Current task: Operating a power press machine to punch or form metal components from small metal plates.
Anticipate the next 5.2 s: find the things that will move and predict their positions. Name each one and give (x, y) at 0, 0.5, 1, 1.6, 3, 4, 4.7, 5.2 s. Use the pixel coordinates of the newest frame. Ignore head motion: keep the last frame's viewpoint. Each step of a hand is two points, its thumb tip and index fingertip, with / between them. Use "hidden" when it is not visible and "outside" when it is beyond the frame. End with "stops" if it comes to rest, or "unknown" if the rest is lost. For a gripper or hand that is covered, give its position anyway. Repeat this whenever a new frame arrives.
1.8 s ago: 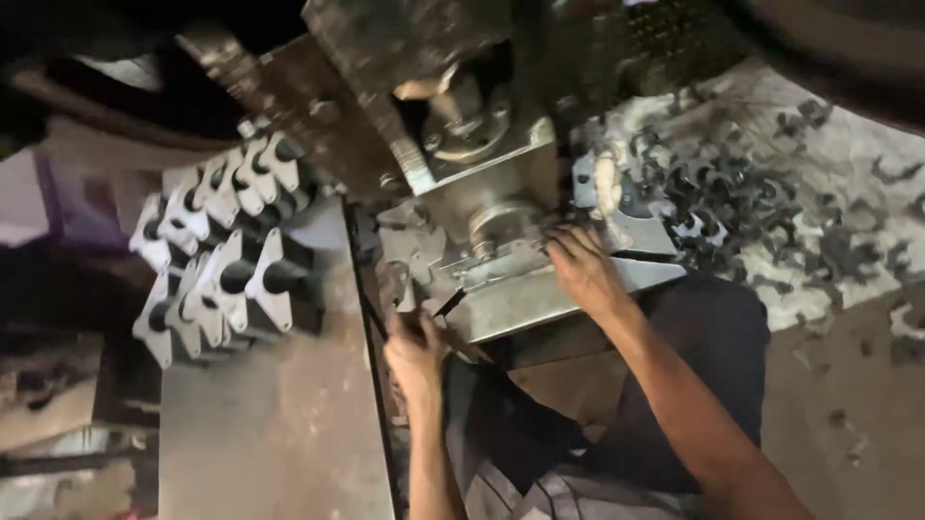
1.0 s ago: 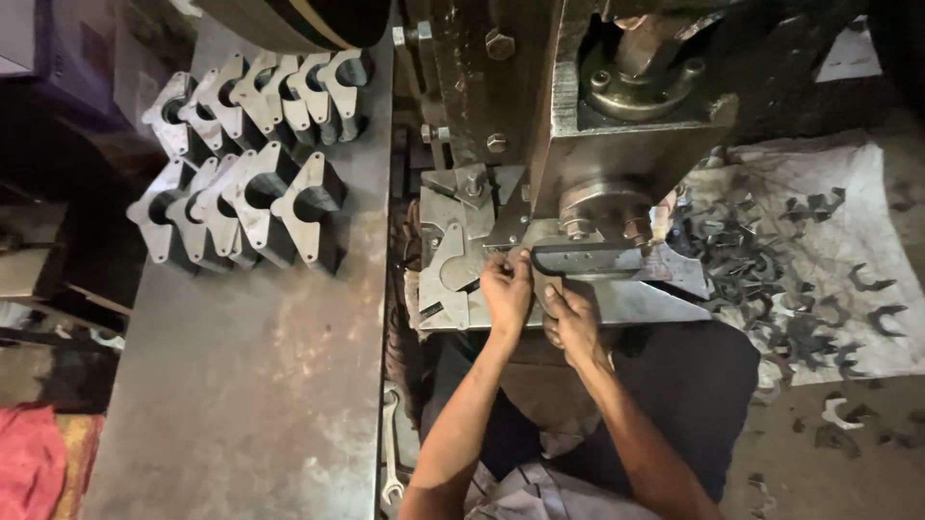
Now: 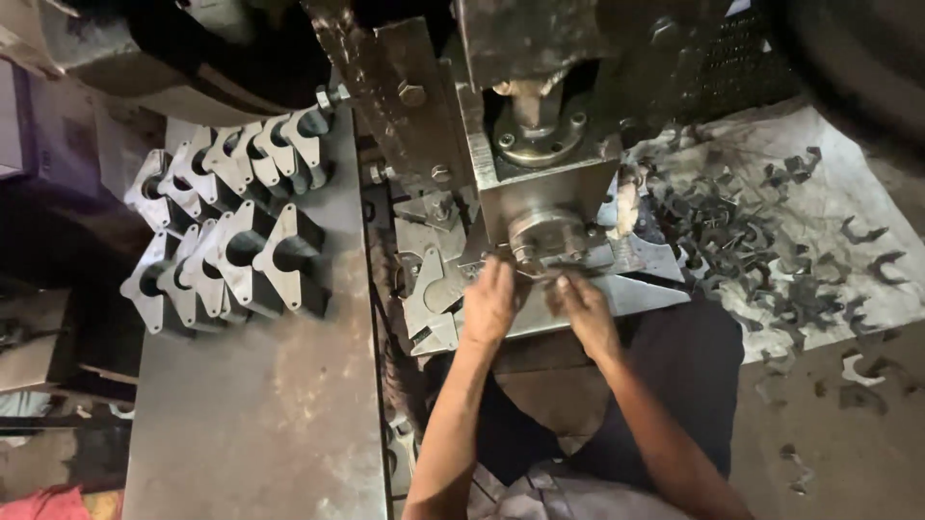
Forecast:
stack of notched metal plates: (288, 260) (288, 260) (288, 260) (288, 260) (288, 260) (309, 280) (350, 357) (358, 358)
left hand: (511, 283)/(513, 260) (524, 295)/(527, 276) (501, 320)/(507, 314) (505, 323)/(509, 315) (423, 400)/(414, 391) (347, 389)/(345, 386) (354, 352)/(332, 359) (349, 356)/(334, 357)
right hand: (558, 279)/(550, 282) (540, 293)/(532, 293) (547, 287)/(543, 281) (538, 284)/(564, 245) (431, 340)/(433, 306) (342, 328)/(338, 273) (393, 418)/(383, 353) (383, 401)/(384, 394)

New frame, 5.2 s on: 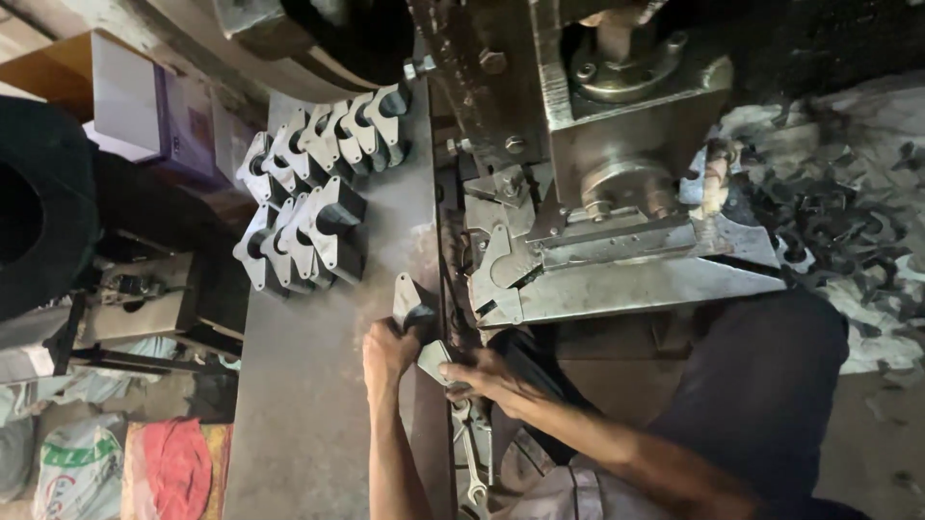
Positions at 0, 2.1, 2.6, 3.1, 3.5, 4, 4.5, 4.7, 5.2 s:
stack of notched metal plates: (422, 329) (467, 261) (469, 259) (474, 251) (488, 251) (491, 262) stops
notched metal plate: hidden hidden hidden hidden hidden (574, 282) (577, 245) (576, 248) (580, 258)
right hand: (444, 371)/(445, 366) (502, 337)/(509, 313) (499, 337)/(505, 308) (521, 346)/(531, 308) (545, 359)/(547, 332) (601, 304)/(575, 313) (593, 256)/(588, 266) (596, 257)/(595, 271) (596, 253)/(586, 260)

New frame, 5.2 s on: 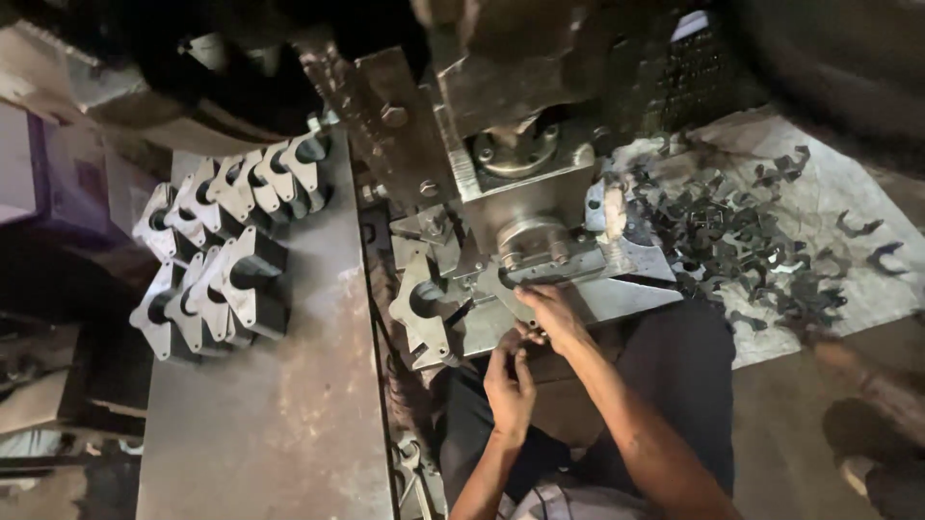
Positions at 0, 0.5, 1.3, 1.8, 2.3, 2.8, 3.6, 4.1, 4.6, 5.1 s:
notched metal plate: (506, 290) (519, 284) (519, 278) (531, 257) (552, 265) (590, 256) (712, 238) hidden hidden hidden
notched metal plate: hidden hidden hidden hidden hidden (487, 318) (513, 299) (510, 294) (503, 283) (510, 289)
left hand: (521, 350)/(521, 335) (491, 303)/(499, 283) (550, 351)/(558, 350) (441, 316)/(436, 306) (405, 301)/(387, 322) (468, 326)/(461, 327) (498, 300)/(500, 312) (493, 275)/(494, 296) (493, 283)/(496, 294) (512, 334)/(498, 314)
right hand: (520, 285)/(513, 292) (558, 277)/(535, 270) (548, 293)/(534, 288) (541, 289)/(530, 287) (551, 275)/(569, 239) (595, 272)/(607, 242) (740, 241)/(729, 239) (536, 299)/(527, 305) (518, 286)/(512, 304) (538, 272)/(521, 305)

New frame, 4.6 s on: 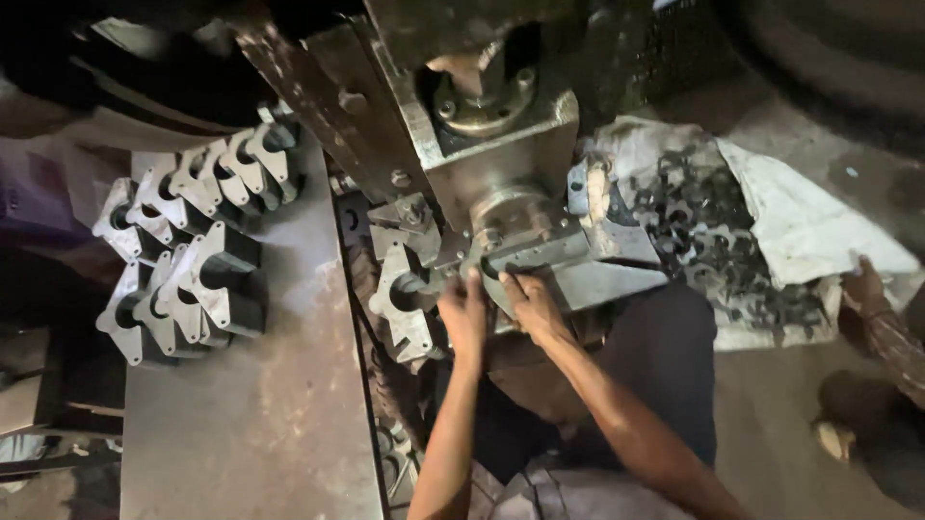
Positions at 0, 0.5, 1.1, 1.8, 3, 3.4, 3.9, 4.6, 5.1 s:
notched metal plate: (487, 274) (494, 279) (491, 283) (515, 251) (561, 267) (568, 270) (583, 256) hidden hidden
notched metal plate: hidden hidden hidden hidden (505, 317) (510, 338) (512, 337) (516, 340) (513, 331)
left hand: (476, 274)/(480, 286) (496, 326)/(481, 307) (482, 278)/(487, 281) (418, 303)/(398, 292) (486, 315)/(485, 331) (496, 332)/(496, 345) (497, 337)/(495, 350) (503, 345)/(503, 352) (493, 339)/(494, 349)
right hand: (502, 276)/(496, 295) (521, 262)/(505, 295) (552, 297)/(540, 302) (522, 285)/(518, 282) (583, 291)/(575, 276) (589, 297)/(584, 281) (590, 294)/(587, 272) (777, 246)/(787, 239) (542, 337)/(538, 320)

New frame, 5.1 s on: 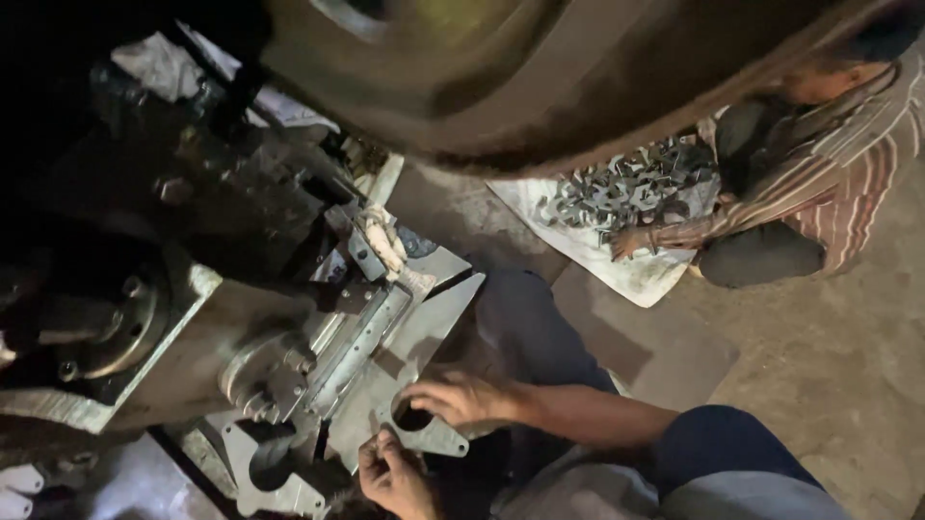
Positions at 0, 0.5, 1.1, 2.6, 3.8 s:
notched metal plate: (393, 416) (408, 413) (406, 412) (334, 376) (339, 361)
left hand: (385, 435)/(393, 441) (394, 429)/(404, 439) (381, 428)/(390, 444) (388, 431)/(393, 426) (379, 408)/(378, 386)
right hand: (416, 405)/(404, 392) (424, 349)/(415, 354) (421, 380)/(417, 389) (361, 380)/(367, 384) (371, 365)/(361, 364)

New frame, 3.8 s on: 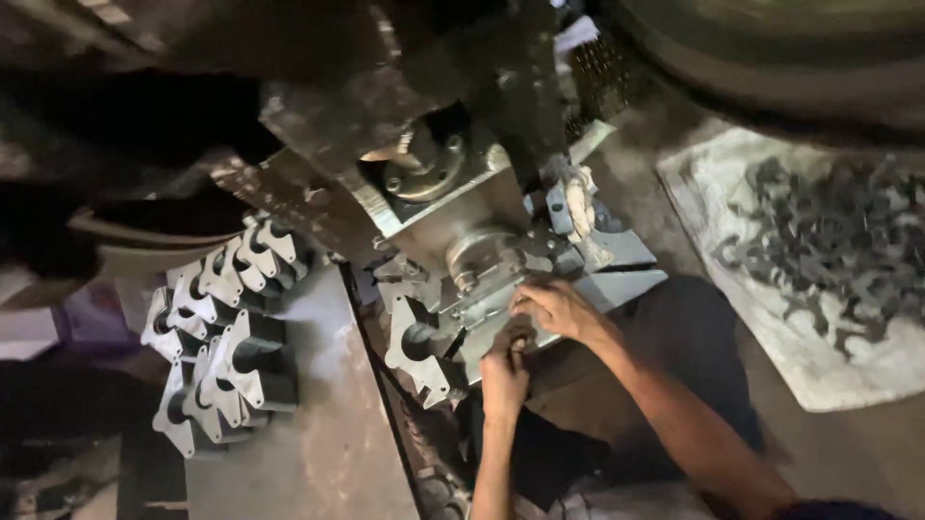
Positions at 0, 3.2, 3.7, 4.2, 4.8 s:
right hand: (524, 306)/(517, 300) (731, 314)/(737, 319) outside (924, 497)/(898, 495) (911, 383)/(906, 391)

